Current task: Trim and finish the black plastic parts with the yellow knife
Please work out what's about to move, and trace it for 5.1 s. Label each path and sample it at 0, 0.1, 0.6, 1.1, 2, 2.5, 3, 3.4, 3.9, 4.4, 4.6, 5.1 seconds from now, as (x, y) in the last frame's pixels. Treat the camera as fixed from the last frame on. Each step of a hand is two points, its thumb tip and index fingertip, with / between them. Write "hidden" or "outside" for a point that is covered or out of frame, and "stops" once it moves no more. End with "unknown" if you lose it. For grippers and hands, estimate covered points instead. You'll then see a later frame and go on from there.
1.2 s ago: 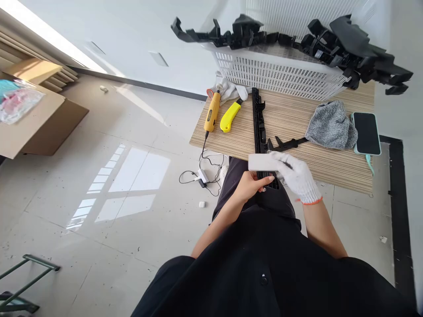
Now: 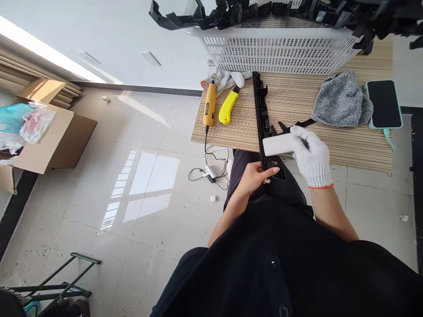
white and gray rectangular block: (265, 153) (264, 154) (285, 141) (270, 152) (264, 154) (266, 154) (290, 153) (282, 172) (291, 154) (303, 146) (300, 149) (282, 163)
left hand: (282, 168)/(277, 165) (282, 168)/(277, 164) (280, 165)/(278, 164) (288, 167)/(283, 168) (288, 166)/(285, 174) (286, 168)/(283, 172) (265, 154)/(279, 160) (262, 155)/(276, 160) (251, 160)/(266, 166) (237, 175)/(236, 183) (239, 173)/(240, 176) (252, 159)/(263, 164)

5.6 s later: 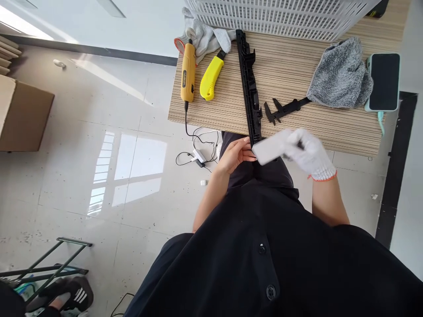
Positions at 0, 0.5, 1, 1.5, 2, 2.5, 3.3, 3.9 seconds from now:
long black plastic trim part: (251, 94) (252, 97) (252, 97) (252, 97) (252, 97) (252, 97) (270, 107) (271, 108)
white and gray rectangular block: (272, 147) (326, 121) (322, 125) (318, 125) (321, 132) (297, 140) (302, 141) (304, 142)
left hand: (250, 135)/(253, 143) (247, 192)/(234, 196) (252, 191)/(254, 191) (260, 172)/(252, 175) (259, 152)/(258, 154) (241, 136)/(251, 136) (269, 142)/(276, 150) (274, 190)/(278, 189)
right hand: (284, 144)/(298, 145) (330, 132)/(349, 134) (323, 135)/(341, 136) (321, 135)/(336, 134) (327, 138)/(338, 135) (298, 142)/(305, 141) unknown

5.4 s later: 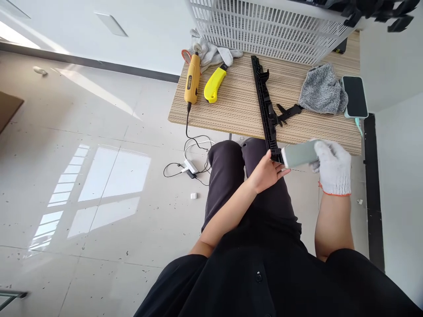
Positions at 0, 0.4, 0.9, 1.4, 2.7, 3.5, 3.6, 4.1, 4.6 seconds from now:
long black plastic trim part: (266, 109) (267, 110) (269, 112) (271, 118) (256, 69) (256, 65) stops
white and gray rectangular block: (301, 154) (299, 152) (301, 150) (318, 67) stops
yellow-orange corded rotary tool: (192, 78) (192, 78) (192, 78) (192, 78) (193, 77) (191, 78) (198, 76) (236, 92) (234, 92)
left hand: (275, 148)/(287, 151) (271, 149)/(282, 150) (271, 150)/(284, 152) (266, 149)/(279, 160) (197, 90)/(190, 82) (199, 96)/(188, 83) (202, 98)/(191, 84) (238, 111)/(232, 96) (236, 111)/(229, 98)
right hand: (313, 143)/(308, 143) (306, 145)/(303, 147) (312, 135)/(311, 132) unknown

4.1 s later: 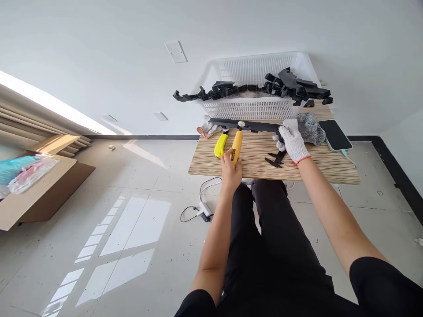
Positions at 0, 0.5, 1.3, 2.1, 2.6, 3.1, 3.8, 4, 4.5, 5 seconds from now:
right hand: (277, 124)/(279, 130) (285, 124)/(280, 122) (288, 120)/(281, 124) (291, 117)/(281, 124) (291, 116)/(281, 123) (288, 118)/(280, 123) (286, 123)/(284, 121) (284, 126)/(284, 118) stops

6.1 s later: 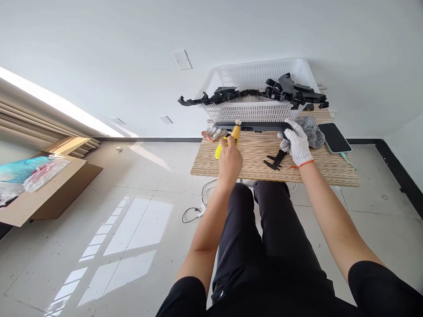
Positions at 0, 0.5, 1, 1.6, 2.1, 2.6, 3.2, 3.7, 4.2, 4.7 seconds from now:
yellow-orange corded rotary tool: (235, 137) (275, 141) (220, 135) (220, 134) (271, 138) (226, 134) (221, 133) (273, 141) (238, 136) (211, 133)
left hand: (233, 152)/(237, 142) (265, 161)/(274, 149) (220, 151)/(221, 137) (218, 148)/(221, 137) (261, 156)/(266, 144) (224, 149)/(227, 138) (219, 147)/(222, 136) (263, 159)/(270, 147) (235, 151)/(239, 141) (212, 146)/(212, 135)

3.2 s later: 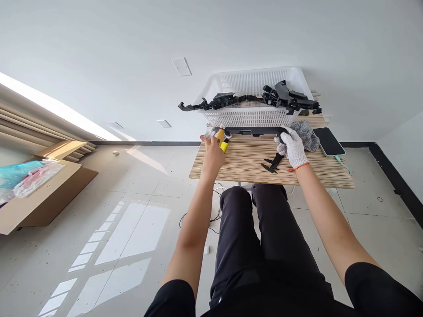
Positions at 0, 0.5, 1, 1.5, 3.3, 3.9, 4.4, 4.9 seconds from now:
long black plastic trim part: (251, 130) (250, 131) (251, 131) (251, 131) (259, 130) (254, 136) (232, 176) (233, 170)
yellow-orange corded rotary tool: (219, 137) (270, 144) (236, 140) (209, 137) (197, 146) (209, 142) (202, 155) (206, 148)
left hand: (217, 150)/(221, 140) (261, 162)/(267, 151) (233, 154)/(236, 144) (210, 150)/(210, 139) (200, 153)/(195, 147) (207, 151)/(203, 145) (204, 150)/(204, 146) (243, 180)/(247, 182)
right hand: (280, 132)/(280, 126) (277, 134)/(277, 130) (277, 134)/(277, 128) (278, 135)/(278, 127) (287, 131)/(289, 126) (271, 144)/(275, 146) (268, 219)/(258, 221) unknown

